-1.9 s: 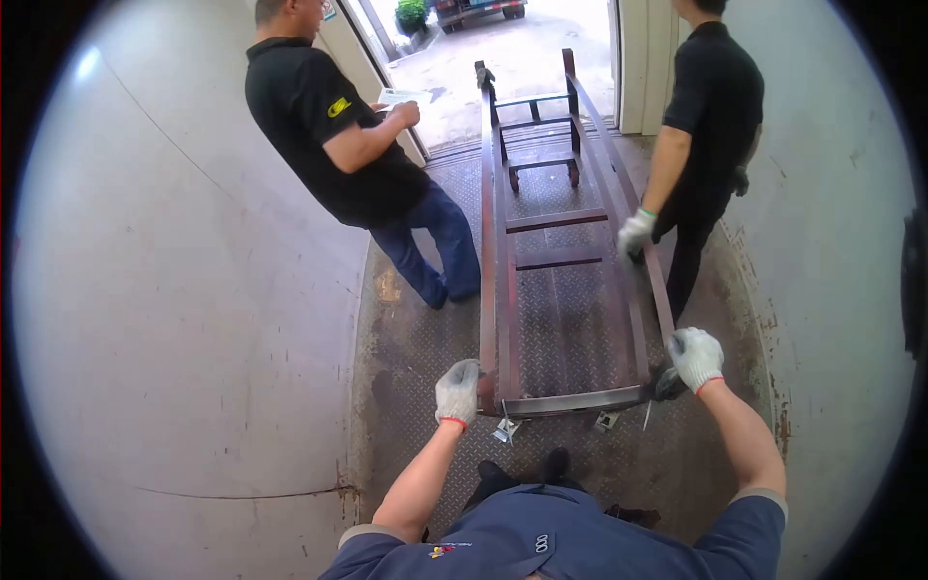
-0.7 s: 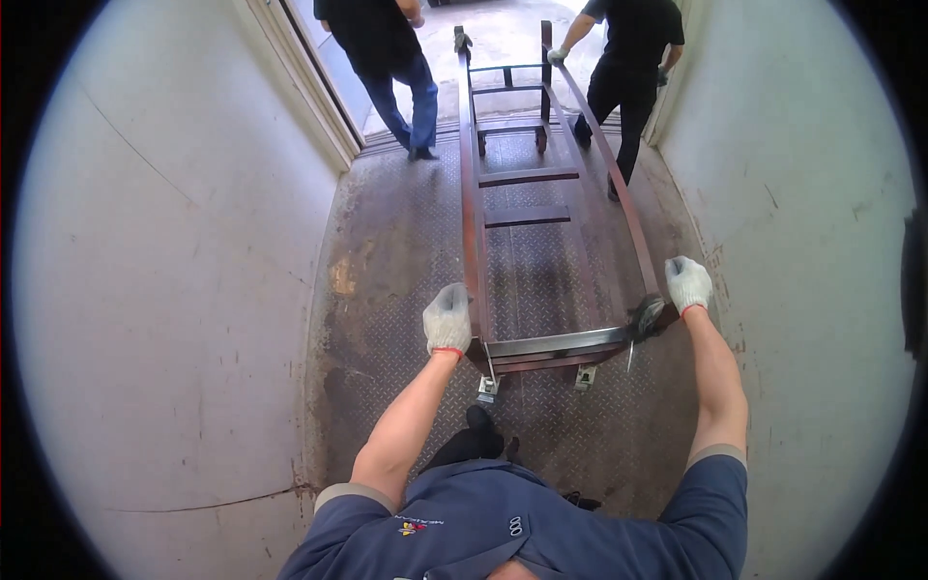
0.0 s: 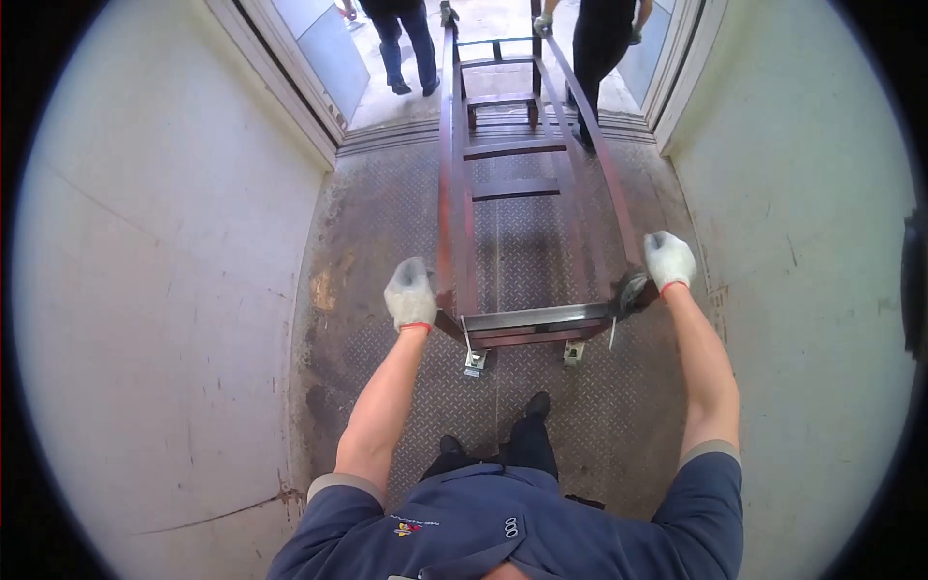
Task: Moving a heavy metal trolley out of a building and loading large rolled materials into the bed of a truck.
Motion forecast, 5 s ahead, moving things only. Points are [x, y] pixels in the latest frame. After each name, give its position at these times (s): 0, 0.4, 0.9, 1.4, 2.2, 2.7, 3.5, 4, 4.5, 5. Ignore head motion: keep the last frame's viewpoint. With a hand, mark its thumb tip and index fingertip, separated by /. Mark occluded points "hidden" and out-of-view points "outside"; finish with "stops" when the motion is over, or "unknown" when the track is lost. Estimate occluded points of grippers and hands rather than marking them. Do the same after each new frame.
dark red metal trolley: [522, 177] [535, 329] [525, 261] [513, 115] [506, 3] outside outside outside outside outside
left hand: [421, 259]/[424, 260] [425, 380]/[426, 377] [433, 311]/[434, 312] [442, 153]/[442, 161] [437, 25]/[436, 35] outside/[442, 1] outside outside outside outside
right hand: [649, 236]/[655, 241] [625, 371]/[630, 369] [632, 298]/[637, 299] [606, 146]/[613, 151] [561, 18]/[567, 23] outside outside outside outside outside

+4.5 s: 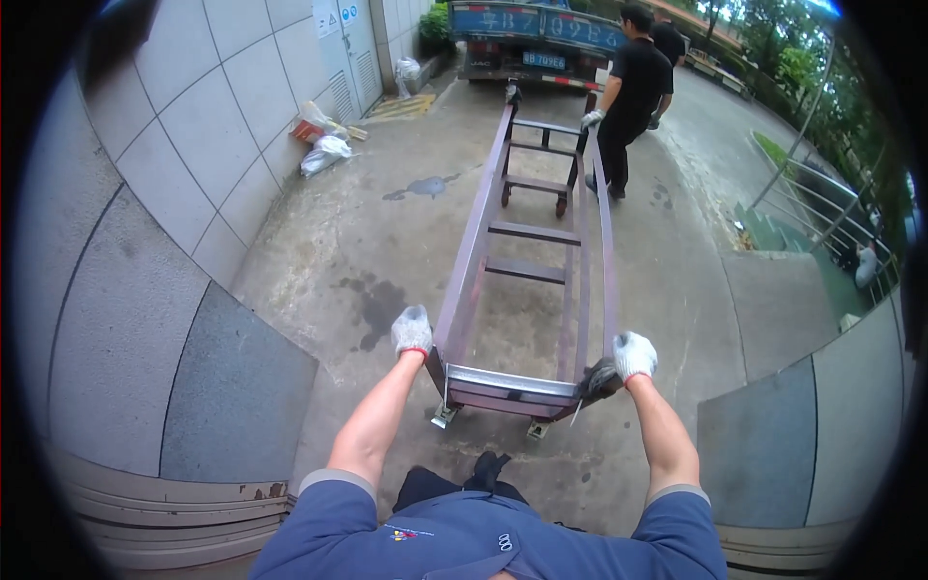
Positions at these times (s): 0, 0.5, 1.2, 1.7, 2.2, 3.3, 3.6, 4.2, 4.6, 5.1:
dark red metal trolley: [529, 258] [466, 231] [452, 207] [489, 166] [477, 138] [515, 79] [527, 73] [555, 87] [569, 83] [569, 83]
left hand: [421, 305]/[419, 313] [401, 298]/[404, 300] [248, 363]/[246, 368] [282, 250]/[288, 259] [323, 176]/[325, 184] [429, 71]/[428, 77] [440, 68]/[439, 72] [527, 55]/[525, 59] [554, 58]/[552, 61] [574, 56]/[572, 59]
right hand: [617, 339]/[622, 342] [592, 331]/[602, 336] [418, 248]/[445, 253] [438, 212]/[457, 220] [452, 137]/[468, 137] [497, 62]/[506, 70] [502, 61]/[509, 66] [522, 67]/[524, 71] [565, 69]/[568, 73] [608, 77]/[609, 80]

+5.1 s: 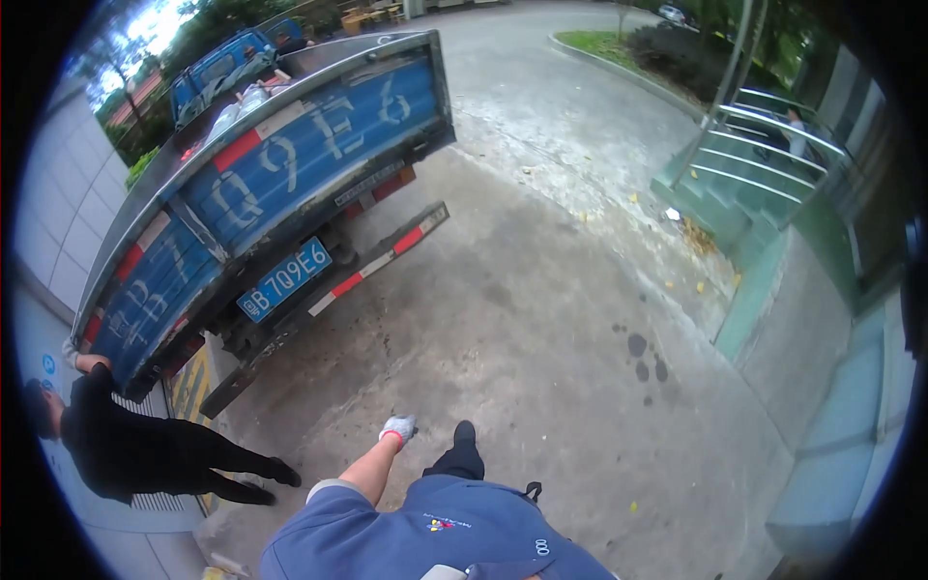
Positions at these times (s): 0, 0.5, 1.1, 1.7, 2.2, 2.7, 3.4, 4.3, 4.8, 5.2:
blue truck tailgate: [246, 196] [246, 196] [246, 196] [246, 196] [368, 102] [366, 104] [373, 109] [386, 118] [437, 156] [427, 231]
left hand: [416, 414]/[417, 421] [465, 221]/[459, 224] [451, 14]/[444, 7] [438, 9]/[432, 12] [436, 7]/[427, 13] [436, 8]/[428, 13] [447, 11]/[443, 16] [488, 28]/[468, 24] [527, 103]/[516, 116] [525, 199]/[522, 206]
right hand: [631, 552]/[636, 548] [676, 384]/[677, 386] [620, 186]/[620, 190] [455, 57]/[452, 56] [435, 45]/[434, 45] [433, 29]/[428, 30] [434, 28]/[429, 30] [508, 49]/[488, 34] [559, 88]/[551, 81] [478, 32]/[473, 22]

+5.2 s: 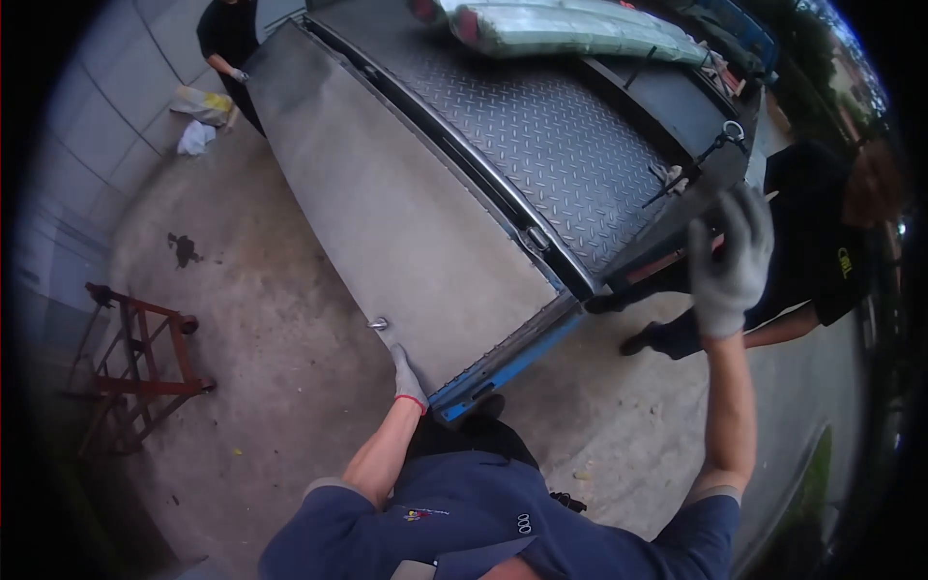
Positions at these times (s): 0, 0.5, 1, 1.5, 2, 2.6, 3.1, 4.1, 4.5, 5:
blue truck tailgate: [399, 217] [430, 223] [437, 215] hidden hidden hidden hidden hidden hidden hidden
left hand: [398, 344]/[421, 345] [438, 307]/[463, 317] [472, 325]/[473, 305] [349, 300]/[355, 314] [283, 433]/[293, 437] [280, 429]/[291, 422] [219, 502]/[232, 498] [250, 509]/[259, 503] [250, 514]/[259, 510] unknown
right hand: [702, 229]/[719, 200] [678, 155]/[676, 149] [680, 136]/[684, 140] [707, 142]/[714, 147] [447, 442]/[465, 433] [415, 560]/[416, 560] [368, 569]/[374, 573] outside outside outside

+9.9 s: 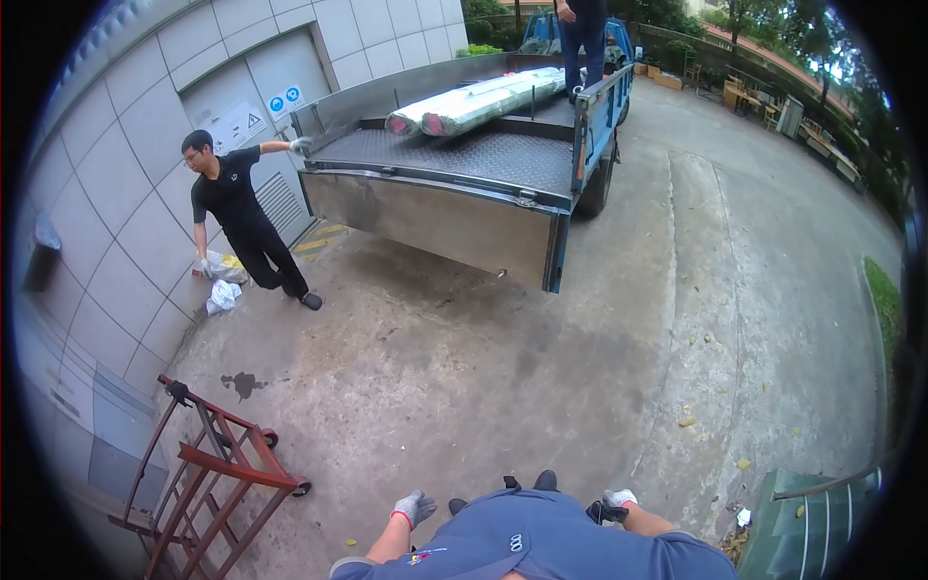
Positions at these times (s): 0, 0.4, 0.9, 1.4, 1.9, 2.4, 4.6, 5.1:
left hand: [420, 490]/[427, 493] [435, 482]/[441, 485] [444, 485]/[447, 487] [439, 413]/[447, 425] [438, 305]/[441, 314] [453, 316]/[458, 326] [473, 328]/[485, 327] [464, 279]/[468, 290]
right hand: [605, 495]/[605, 504] [618, 481]/[621, 486] [626, 458]/[623, 471] [627, 384]/[625, 393] [596, 324]/[596, 330] [608, 288]/[611, 296] [566, 79]/[575, 80] [560, 81]/[568, 83]

